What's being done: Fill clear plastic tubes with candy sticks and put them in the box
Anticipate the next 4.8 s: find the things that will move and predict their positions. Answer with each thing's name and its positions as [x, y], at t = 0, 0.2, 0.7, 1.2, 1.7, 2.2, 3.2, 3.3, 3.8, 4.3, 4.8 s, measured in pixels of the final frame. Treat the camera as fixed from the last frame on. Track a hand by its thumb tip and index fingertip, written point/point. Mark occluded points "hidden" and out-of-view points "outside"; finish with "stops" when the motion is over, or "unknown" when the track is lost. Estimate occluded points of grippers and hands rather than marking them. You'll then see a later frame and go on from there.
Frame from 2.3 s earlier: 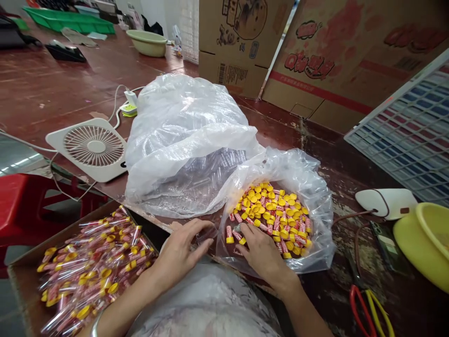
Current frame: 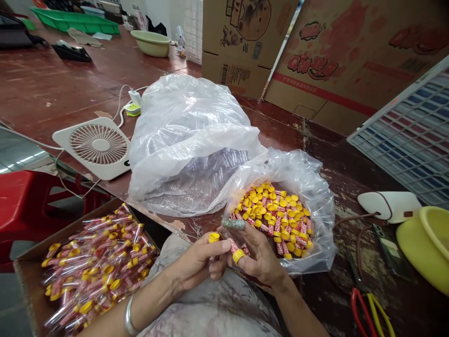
clear plastic tube: [213, 255] [202, 260] hidden hidden hidden hidden hidden hidden hidden hidden hidden
pink candy stick with yellow cap: [213, 241] [202, 241] hidden hidden hidden hidden hidden hidden hidden hidden hidden
clear plastic tube: [226, 238] [213, 243] hidden hidden hidden hidden hidden hidden hidden hidden hidden
pink candy stick with yellow cap: [235, 251] [223, 254] hidden hidden hidden hidden hidden hidden hidden hidden hidden
clear plastic tube: hidden hidden hidden hidden hidden [205, 206] [226, 245] [226, 244] hidden hidden hidden
pink candy stick with yellow cap: hidden hidden hidden hidden hidden hidden [230, 233] [227, 228] [222, 179] [213, 177] [230, 234]
pink candy stick with yellow cap: hidden hidden hidden hidden hidden hidden hidden hidden hidden [273, 235] [250, 236]
left hand: [232, 244]/[226, 258] [221, 247]/[219, 256] [62, 249]/[56, 247] [161, 211]/[166, 212] [215, 186]/[214, 185] [211, 208]/[209, 192] [239, 245]/[242, 242] [239, 240]/[244, 238] [222, 185]/[223, 180] [219, 181]/[218, 177] [251, 245]/[249, 245]
right hand: [230, 252]/[222, 224] [225, 260]/[219, 229] unknown

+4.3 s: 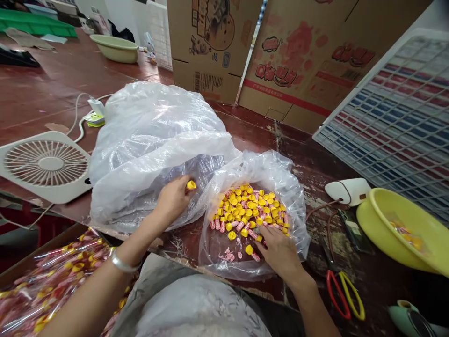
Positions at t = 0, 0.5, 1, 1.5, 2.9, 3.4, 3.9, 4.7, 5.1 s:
clear plastic tube: hidden hidden [202, 235] hidden [189, 259] hidden hidden hidden hidden
pink candy stick with yellow cap: [191, 185] [208, 244] [205, 223] [204, 185] [189, 242] outside hidden hidden hidden
clear plastic tube: hidden [219, 252] [214, 237] hidden [199, 262] hidden hidden hidden hidden
pink candy stick with yellow cap: [255, 236] [228, 242] [215, 222] hidden [200, 240] hidden hidden hidden hidden
pink candy stick with yellow cap: hidden hidden hidden [265, 251] [213, 243] hidden hidden hidden hidden
clear plastic tube: hidden hidden hidden hidden hidden hidden hidden [163, 227] [206, 258]
left hand: [197, 189]/[196, 185] [229, 252]/[229, 252] [224, 229]/[222, 229] [200, 187]/[204, 188] [217, 257]/[219, 250] [6, 302]/[5, 301] [56, 236]/[65, 235] [173, 229]/[168, 222] [221, 267]/[223, 255]
right hand: [258, 238]/[259, 237] [230, 250]/[233, 240] [214, 254]/[226, 219] [267, 243]/[267, 247] [201, 269]/[210, 237] unknown

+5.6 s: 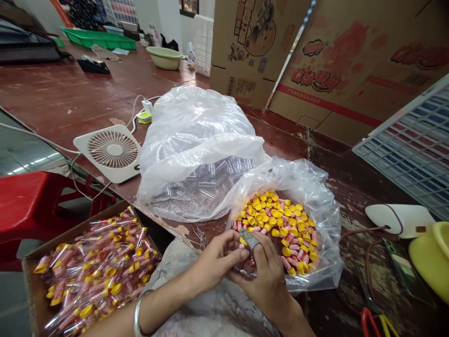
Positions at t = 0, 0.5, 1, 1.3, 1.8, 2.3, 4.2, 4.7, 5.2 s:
clear plastic tube: [238, 257] hidden hidden hidden [220, 251] hidden [200, 259] hidden hidden
pink candy stick with yellow cap: [243, 243] [212, 196] [215, 229] [225, 246] [224, 238] [214, 194] [201, 243] hidden hidden
clear plastic tube: hidden hidden hidden [233, 239] [234, 258] hidden [211, 260] hidden hidden
pink candy stick with yellow cap: hidden hidden hidden [256, 234] [238, 238] [218, 190] [213, 243] hidden hidden
left hand: [252, 253]/[247, 251] [207, 194]/[211, 195] [223, 233]/[226, 229] [236, 254]/[238, 246] [246, 247]/[242, 250] [219, 201]/[217, 200] [226, 255]/[226, 254] unknown
right hand: [227, 263]/[241, 244] [267, 237]/[271, 242] [255, 234]/[251, 233] [263, 233]/[262, 239] [230, 261]/[240, 240] [256, 235]/[263, 226] [208, 268]/[226, 245] unknown

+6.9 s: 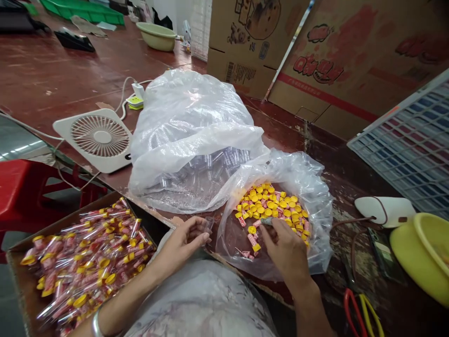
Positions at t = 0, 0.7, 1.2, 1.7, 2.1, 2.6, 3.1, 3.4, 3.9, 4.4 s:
clear plastic tube: [202, 229] [219, 244] [222, 249] hidden hidden hidden [207, 242] hidden hidden hidden
pink candy stick with yellow cap: [253, 242] [238, 240] [226, 234] [179, 187] [193, 209] [209, 233] [208, 227] [190, 207] [184, 197] [199, 201]
clear plastic tube: hidden hidden hidden hidden [203, 201] [225, 232] [223, 244] hidden hidden hidden
pink candy stick with yellow cap: hidden hidden hidden hidden hidden [244, 220] [228, 230] [194, 199] [188, 192] [191, 203]
left hand: [210, 233]/[209, 228] [228, 251]/[232, 242] [234, 247]/[227, 240] [176, 180]/[179, 181] [203, 204]/[209, 197] [231, 240]/[230, 234] [234, 234]/[229, 234] [186, 204]/[195, 201] [178, 190]/[192, 189] [203, 203]/[197, 203]
right hand: [261, 226]/[265, 231] [245, 242]/[248, 242] [213, 254]/[226, 234] [268, 222]/[270, 228] [241, 219]/[241, 219] [244, 223]/[244, 215] [214, 249]/[228, 225] [240, 234]/[248, 212] [254, 223]/[252, 226] [248, 217]/[246, 218]

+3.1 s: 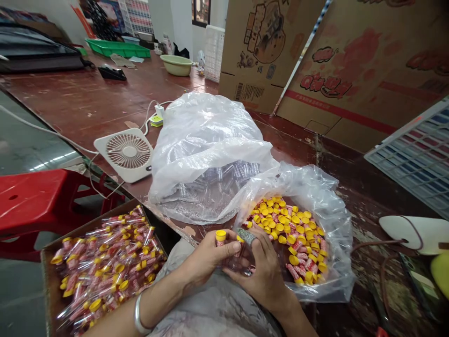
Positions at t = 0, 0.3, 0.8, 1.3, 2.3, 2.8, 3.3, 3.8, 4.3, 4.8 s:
pink candy stick with yellow cap: [220, 238] [202, 216] [197, 206] [211, 211] [202, 247] [69, 308] hidden hidden hidden hidden
pink candy stick with yellow cap: [239, 242] [207, 209] [201, 201] [204, 212] [213, 245] hidden hidden hidden hidden hidden
pink candy stick with yellow cap: hidden hidden hidden [256, 230] [223, 249] hidden hidden hidden hidden hidden
left hand: [246, 247]/[241, 246] [199, 214]/[207, 211] [192, 200]/[205, 199] [214, 213]/[209, 213] [225, 266]/[227, 254] [93, 297]/[85, 308] [144, 241]/[153, 236] [200, 190]/[204, 188] [230, 246]/[234, 238] [237, 255]/[240, 247]
right hand: [225, 261]/[239, 237] [252, 248]/[260, 225] [265, 237]/[263, 240] [260, 231]/[257, 231] [212, 273]/[219, 246] unknown

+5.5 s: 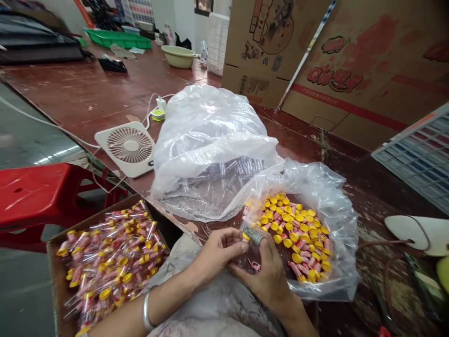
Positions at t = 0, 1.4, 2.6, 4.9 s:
pink candy stick with yellow cap: [246, 239] [233, 244] [197, 192] hidden
left hand: [254, 246]/[248, 245] [254, 257]/[247, 252] [205, 194]/[204, 189] [154, 228]/[150, 221]
right hand: [233, 256]/[246, 235] [253, 248]/[255, 249] [289, 243]/[287, 242] unknown

